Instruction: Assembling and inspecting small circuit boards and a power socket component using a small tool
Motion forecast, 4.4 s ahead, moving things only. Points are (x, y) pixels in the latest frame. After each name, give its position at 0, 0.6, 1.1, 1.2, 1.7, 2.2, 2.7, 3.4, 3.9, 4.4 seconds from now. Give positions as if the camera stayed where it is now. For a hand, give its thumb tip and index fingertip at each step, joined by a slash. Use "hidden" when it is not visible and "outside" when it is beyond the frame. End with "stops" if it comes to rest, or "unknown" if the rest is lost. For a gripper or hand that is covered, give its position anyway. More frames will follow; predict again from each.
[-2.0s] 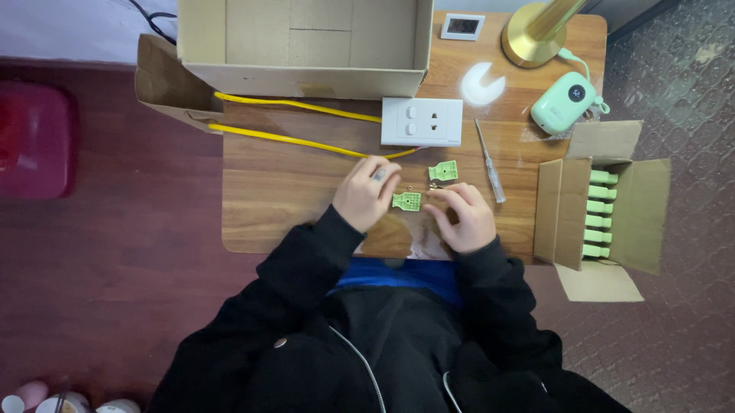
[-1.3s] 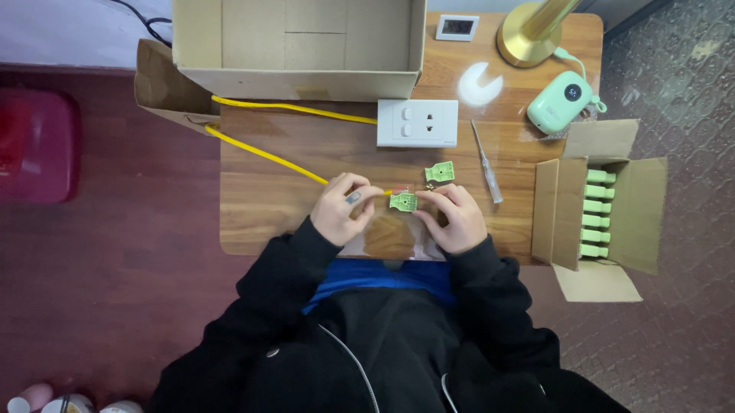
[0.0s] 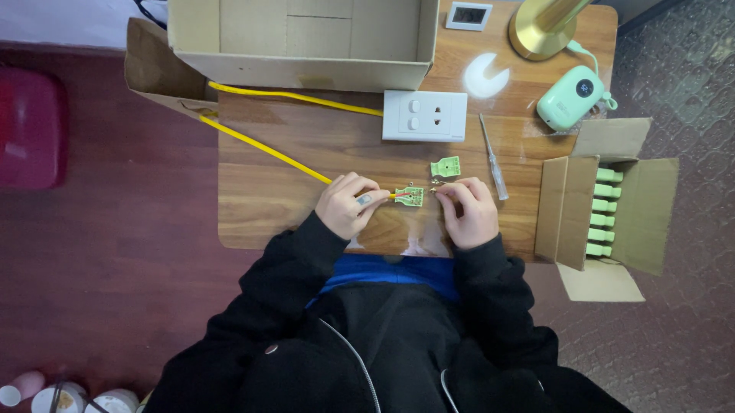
green plug cover half: (446, 168) (446, 168) (446, 168) (446, 168) (446, 168) (446, 168) (444, 167) (445, 168) (412, 197) (410, 198)
metal plug prong: (435, 190) (428, 197) (422, 202) stops
metal plug prong: (436, 180) (436, 180) (436, 180) (436, 180) (436, 182) (420, 193) (424, 194) (425, 194) hidden hidden
right hand: (440, 192)/(442, 191) (432, 197)/(427, 201) (435, 201)/(426, 208) (431, 202)/(425, 205) (446, 185)/(445, 185) (434, 191)/(430, 200) (452, 176)/(444, 163) (440, 179)/(454, 160) (415, 206)/(412, 187) (410, 207)/(412, 192)

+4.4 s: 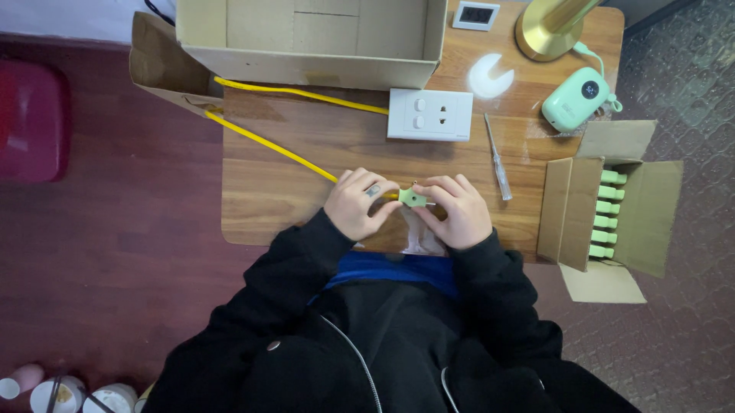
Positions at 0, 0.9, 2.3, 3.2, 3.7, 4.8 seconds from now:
green plug base half: (415, 200) (417, 207) (420, 207) (421, 208) (418, 208) (411, 182)
green plug cover half: (415, 197) (418, 205) (421, 205) (422, 206) (419, 207) (411, 180)
metal plug prong: (430, 204) hidden hidden hidden hidden (426, 171)
left hand: (400, 204)/(397, 189) (415, 215)/(417, 212) (414, 208)/(407, 200) (412, 213)/(409, 207) (409, 210)/(409, 205) (406, 192)/(401, 181)
right hand: (414, 206)/(416, 192) (419, 214)/(421, 202) (417, 213)/(422, 197) (417, 213)/(419, 196) (416, 212)/(421, 198) (438, 186)/(432, 189)

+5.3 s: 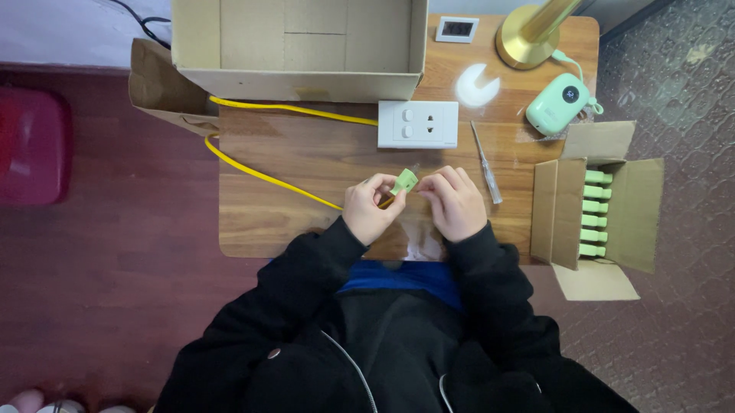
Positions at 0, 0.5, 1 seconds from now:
small screw: (418, 190) (409, 187) (403, 179)
right hand: (420, 189)/(422, 190) (408, 186)/(416, 188) (484, 187)/(501, 175)

